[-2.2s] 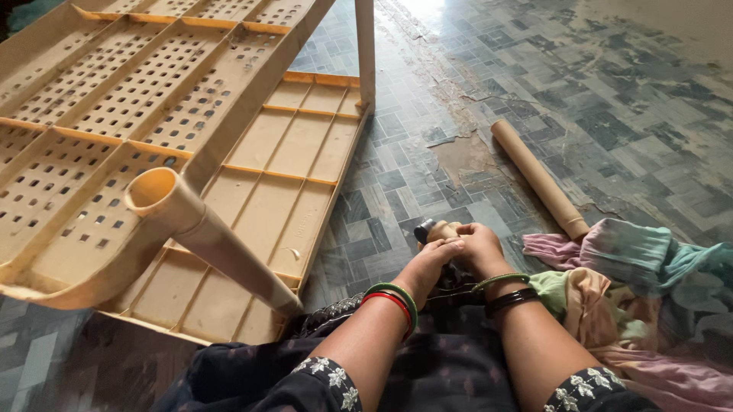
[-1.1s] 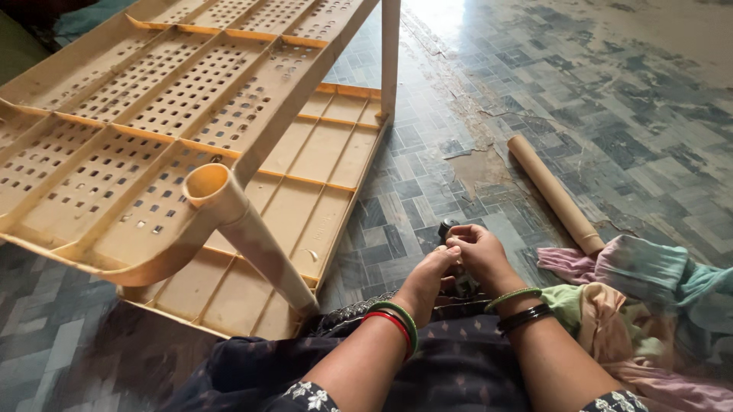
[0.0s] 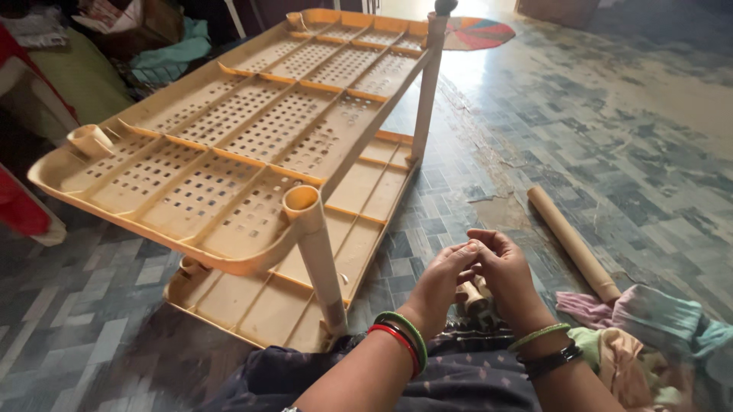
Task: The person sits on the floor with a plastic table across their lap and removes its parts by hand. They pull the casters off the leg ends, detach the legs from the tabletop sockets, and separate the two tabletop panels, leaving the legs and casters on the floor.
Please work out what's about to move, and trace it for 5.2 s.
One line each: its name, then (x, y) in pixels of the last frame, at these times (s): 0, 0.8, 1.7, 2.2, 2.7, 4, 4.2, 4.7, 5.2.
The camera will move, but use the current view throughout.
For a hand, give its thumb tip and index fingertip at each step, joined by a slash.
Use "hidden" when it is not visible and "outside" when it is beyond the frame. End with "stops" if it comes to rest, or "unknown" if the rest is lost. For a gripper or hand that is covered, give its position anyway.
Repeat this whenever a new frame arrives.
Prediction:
beige two-tier plastic table: (269, 160) (269, 160) (262, 142) (250, 139) (241, 144) (206, 163) (182, 175) (162, 180) (158, 179)
left hand: (471, 247)/(479, 246) (404, 191)/(394, 172) (320, 206)/(319, 181) (248, 197)/(244, 189) (210, 203)/(208, 205) (208, 226)/(194, 197) (137, 253)/(125, 235) (193, 221)/(187, 205) (327, 194)/(316, 183)
right hand: (474, 242)/(469, 235) (402, 187)/(389, 169) (333, 185)/(330, 173) (304, 182)/(294, 142) (289, 178)/(293, 155) (285, 185)/(273, 155) (290, 195)/(294, 167) (311, 198)/(331, 181) (370, 190)/(374, 159)

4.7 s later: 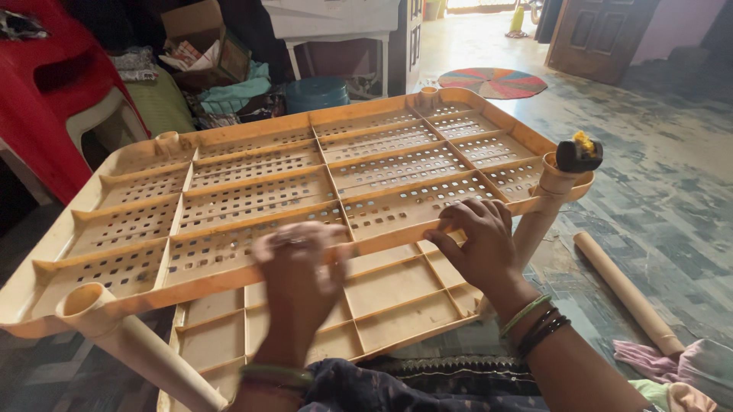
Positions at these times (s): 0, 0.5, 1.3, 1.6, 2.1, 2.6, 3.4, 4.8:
beige two-tier plastic table: (304, 212) (299, 212) (270, 219) stops
black caster with yellow scrap and beige sleeve: (573, 165) (573, 165) (559, 192) (562, 190) (563, 191) (560, 194) (546, 195) (562, 197)
left hand: (341, 246)/(336, 233) (440, 231)/(430, 221) (360, 235)/(343, 258) (443, 212)/(430, 200) (540, 189)/(533, 168) (523, 175)/(526, 178) (501, 159)/(508, 171) (506, 165)/(519, 186)
right hand: (426, 234)/(443, 220) (475, 230)/(483, 203) (547, 201)/(547, 170) (531, 209)/(543, 177) (493, 239)/(534, 209) (497, 226)/(520, 210) (491, 216)/(509, 187) (504, 231)/(516, 185)

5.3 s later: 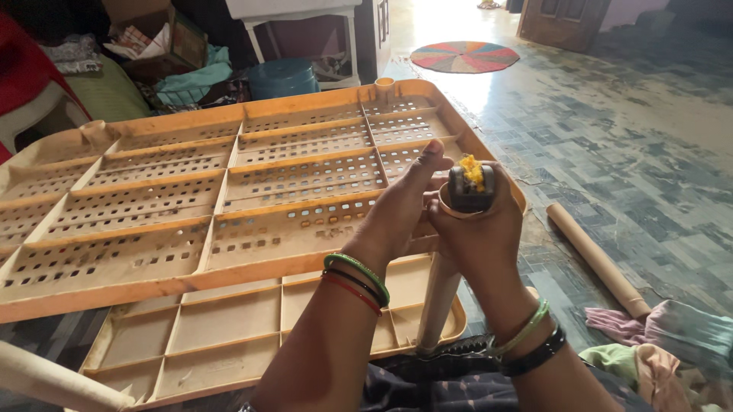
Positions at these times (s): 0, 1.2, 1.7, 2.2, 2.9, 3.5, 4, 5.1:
left hand: (432, 148)/(453, 166) (479, 225)/(470, 186) (487, 224)/(462, 185) (487, 224)/(460, 181) (473, 236)/(495, 163) (491, 218)/(461, 168) (493, 214)/(452, 167) (432, 164)/(464, 169)
right hand: (431, 200)/(464, 171) (471, 252)/(495, 233) (474, 252)/(489, 238) (482, 237)/(487, 233) (463, 255)/(489, 245) (466, 261)/(468, 240) (460, 259)/(467, 225) (454, 171)/(453, 179)

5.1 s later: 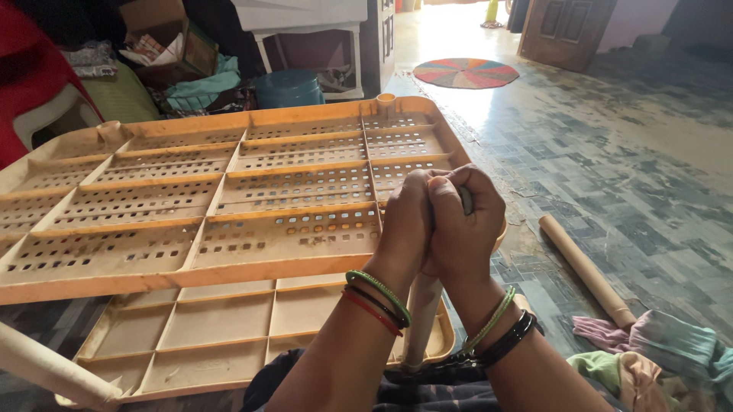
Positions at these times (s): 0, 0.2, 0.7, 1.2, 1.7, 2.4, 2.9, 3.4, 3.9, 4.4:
black caster with yellow scrap and beige sleeve: (451, 206) (452, 206) (443, 205) (456, 203) (435, 209) (461, 204) (444, 212) (443, 204) (454, 207) (463, 205)
left hand: (421, 175)/(452, 181) (418, 177)/(449, 181) (409, 176)/(435, 170) (423, 175)/(436, 174) (457, 156)/(490, 170) (434, 162)/(446, 154) (415, 183)/(415, 192) (401, 178)/(408, 181) (411, 183)/(412, 183) (421, 198)/(433, 190)
right hand: (440, 182)/(439, 191) (439, 183)/(438, 193) (451, 170)/(434, 184) (461, 156)/(447, 177) (449, 178)/(442, 171) (460, 166)/(443, 171) (399, 232)/(461, 180) (407, 203)/(448, 171) (432, 251)/(419, 206) (443, 244)/(440, 200)

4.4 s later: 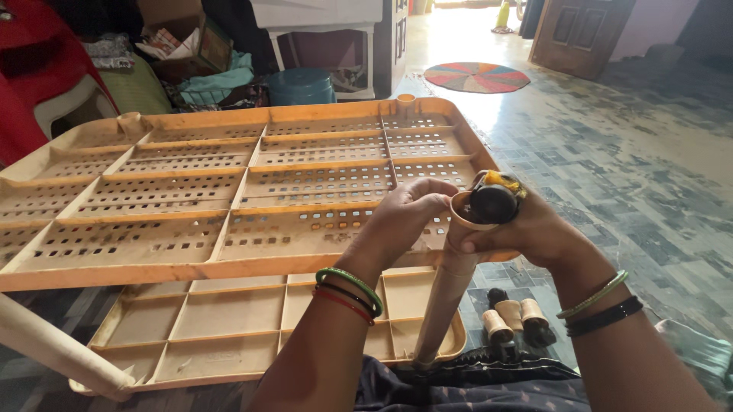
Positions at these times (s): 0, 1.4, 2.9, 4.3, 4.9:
black caster with yellow scrap and beige sleeve: (486, 208) (497, 179) (570, 201) (549, 278) (538, 291)
left hand: (443, 200)/(454, 193) (448, 205)/(452, 189) (484, 238)/(451, 216) (468, 230)/(451, 217) (550, 322)/(524, 296)
right hand: (464, 246)/(461, 203) (488, 193)/(489, 160) (558, 215)/(554, 185) (538, 276)/(532, 270) (514, 309)/(517, 300)

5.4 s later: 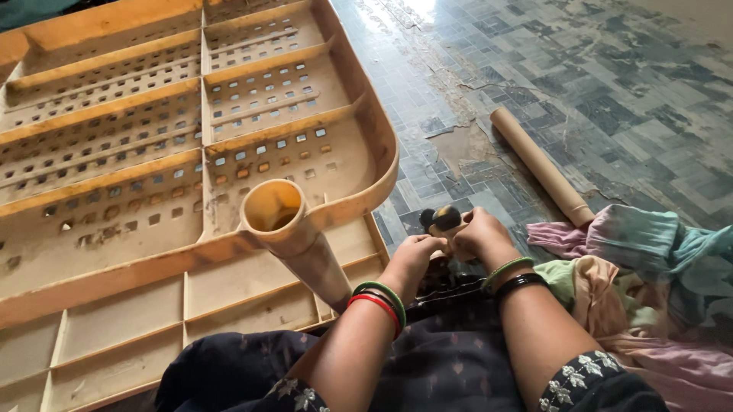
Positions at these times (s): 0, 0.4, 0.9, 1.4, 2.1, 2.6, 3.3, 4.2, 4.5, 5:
beige two-tier plastic table: (52, 189) (52, 189) (52, 189) (52, 189) (52, 189) (21, 199) (34, 186) (42, 188) (58, 189) (37, 197)
black caster with yellow scrap and beige sleeve: (449, 223) (446, 235) (452, 262) (452, 262) (452, 262) (452, 262) (452, 262) hidden hidden hidden
left hand: (444, 243)/(448, 247) (439, 246)/(439, 248) (442, 266)/(443, 255) (370, 303)/(375, 284) (284, 276)/(275, 247) (257, 200)/(257, 160) (249, 205)/(245, 187) (194, 227)/(208, 207) (214, 229)/(219, 209) (235, 218)/(235, 174)
right hand: (451, 247)/(469, 219) (459, 222)/(470, 212) (414, 225)/(418, 204) (373, 228)/(366, 210) (336, 282)/(323, 227) (307, 274)/(290, 246) (288, 235)/(304, 215) (302, 257)/(307, 241) (308, 264)/(314, 244) (305, 260)/(298, 231)

